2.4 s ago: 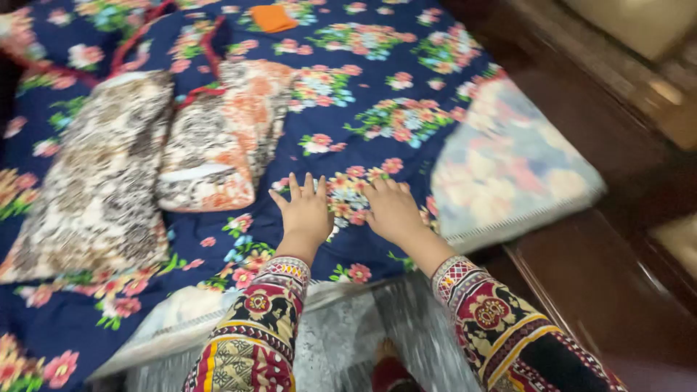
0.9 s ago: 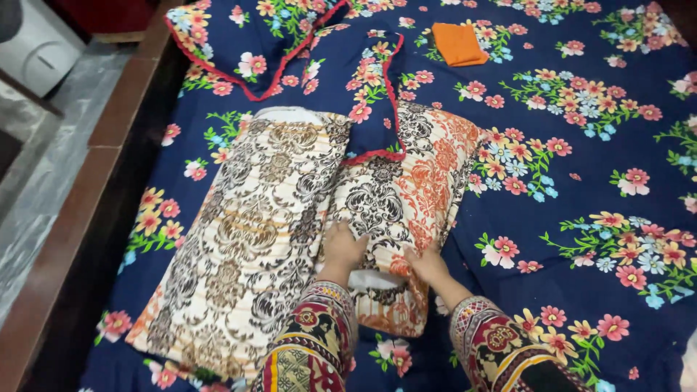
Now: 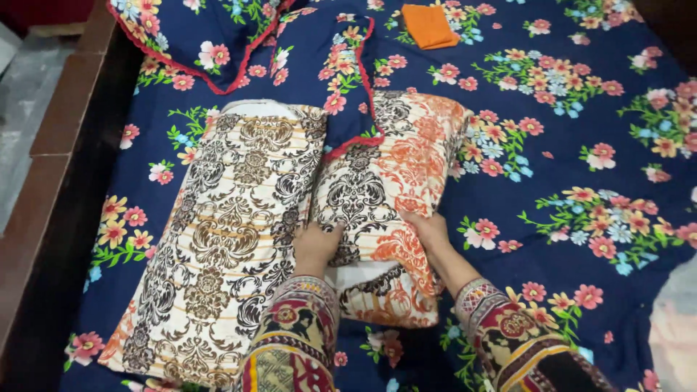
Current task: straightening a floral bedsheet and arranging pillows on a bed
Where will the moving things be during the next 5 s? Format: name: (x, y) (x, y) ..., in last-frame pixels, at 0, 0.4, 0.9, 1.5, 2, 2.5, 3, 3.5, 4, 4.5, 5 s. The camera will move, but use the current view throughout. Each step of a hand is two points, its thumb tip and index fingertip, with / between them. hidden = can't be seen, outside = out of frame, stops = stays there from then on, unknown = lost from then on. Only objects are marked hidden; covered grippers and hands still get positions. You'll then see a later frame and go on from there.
orange and black damask pillow: (387, 207) (420, 235) (473, 278) outside outside hidden hidden hidden hidden hidden hidden
left hand: (342, 224)/(314, 229) (346, 238)/(337, 252) (393, 240)/(376, 227) (597, 329)/(569, 296) outside outside unknown
right hand: (403, 215)/(406, 212) (451, 225)/(447, 212) (537, 249)/(526, 241) outside outside unknown

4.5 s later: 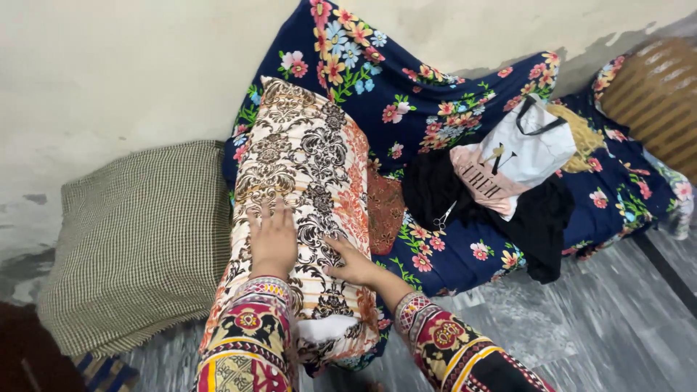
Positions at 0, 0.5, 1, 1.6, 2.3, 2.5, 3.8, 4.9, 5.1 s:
orange and black damask pillow: (300, 218) outside stops
left hand: (293, 230)/(286, 209) (350, 219)/(355, 202) (535, 246)/(561, 212) outside unknown
right hand: (325, 272)/(324, 237) (382, 256)/(392, 228) (576, 288)/(607, 263) outside unknown

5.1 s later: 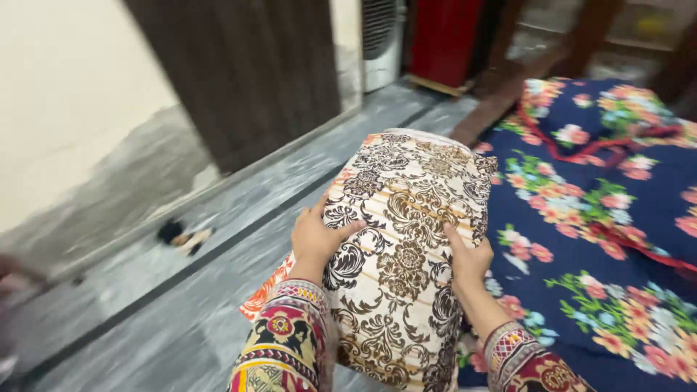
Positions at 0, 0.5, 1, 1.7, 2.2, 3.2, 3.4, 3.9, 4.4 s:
brown and cream damask pillow: (397, 250) (208, 300) outside hidden hidden hidden hidden hidden hidden
left hand: (366, 229)/(327, 195) (163, 294)/(94, 286) outside unknown
right hand: (449, 225)/(476, 222) (261, 235)/(268, 227) (15, 355)/(31, 336) outside outside outside outside (94, 279)/(67, 248) (281, 173)/(279, 145)

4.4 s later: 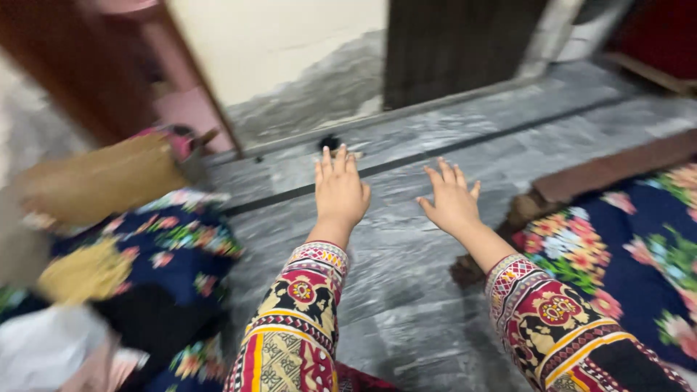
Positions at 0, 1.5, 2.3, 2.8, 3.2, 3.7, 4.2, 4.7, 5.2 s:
left hand: (358, 184)/(348, 154) (655, 122)/outside outside outside outside outside outside outside outside
right hand: (420, 203)/(428, 168) outside outside outside outside outside outside outside outside

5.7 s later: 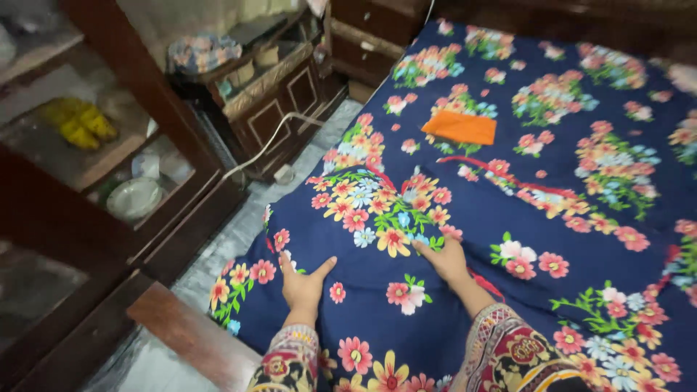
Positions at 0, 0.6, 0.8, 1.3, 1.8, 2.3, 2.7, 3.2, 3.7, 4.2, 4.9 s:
navy floral pillow with red trim: (370, 283) (450, 347) (510, 387) outside outside hidden hidden hidden hidden hidden hidden
left hand: (336, 262)/(281, 253) (394, 282)/(337, 254) (448, 303)/(390, 263) outside/(613, 326) outside unknown
right hand: (415, 247)/(424, 238) (515, 282)/(527, 279) (591, 331)/(603, 329) outside unknown

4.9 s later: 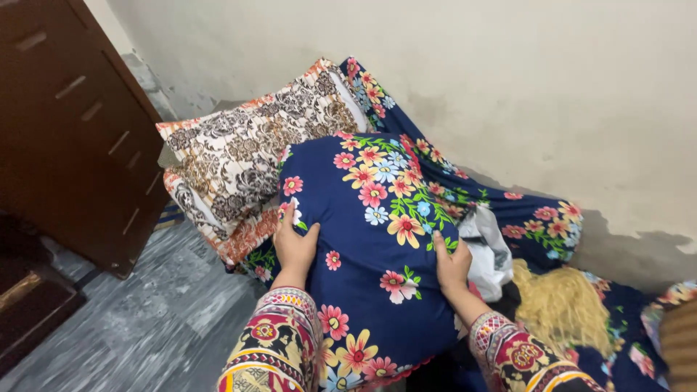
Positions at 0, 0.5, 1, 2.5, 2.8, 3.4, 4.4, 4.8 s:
navy floral pillow with red trim: (372, 253) (377, 230) (370, 213) (362, 116) (362, 116) hidden hidden hidden
left hand: (317, 225)/(291, 202) (327, 206)/(309, 183) (335, 207)/(318, 182) (258, 174)/(226, 159) (187, 204)/(145, 195) outside outside outside
right hand: (438, 234)/(441, 237) (435, 213)/(438, 215) (422, 217)/(429, 209) (308, 156)/(303, 138) (246, 171)/(237, 153) (86, 214)/(62, 200) outside outside

